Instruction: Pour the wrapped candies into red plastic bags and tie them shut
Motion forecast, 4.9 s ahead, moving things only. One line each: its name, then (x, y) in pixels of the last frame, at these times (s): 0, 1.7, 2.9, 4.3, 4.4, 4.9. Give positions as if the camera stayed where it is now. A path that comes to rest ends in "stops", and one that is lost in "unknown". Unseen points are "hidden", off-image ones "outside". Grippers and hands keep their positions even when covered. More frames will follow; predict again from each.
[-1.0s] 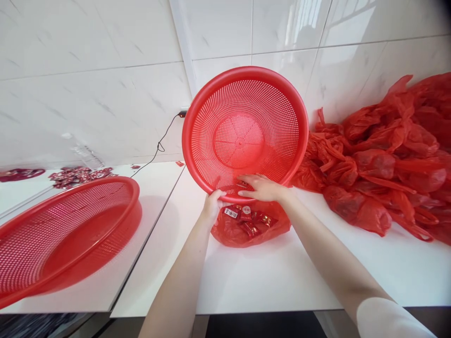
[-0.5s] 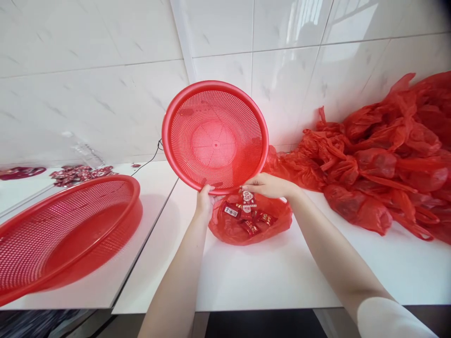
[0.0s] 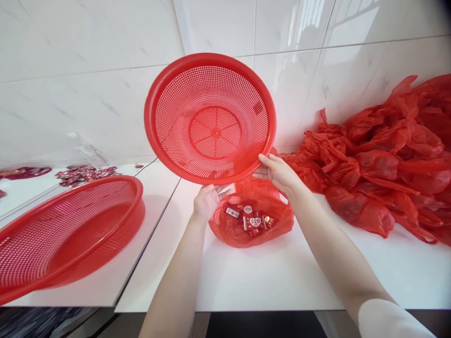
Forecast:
small red plastic colander: (211, 120) hidden (198, 167) stops

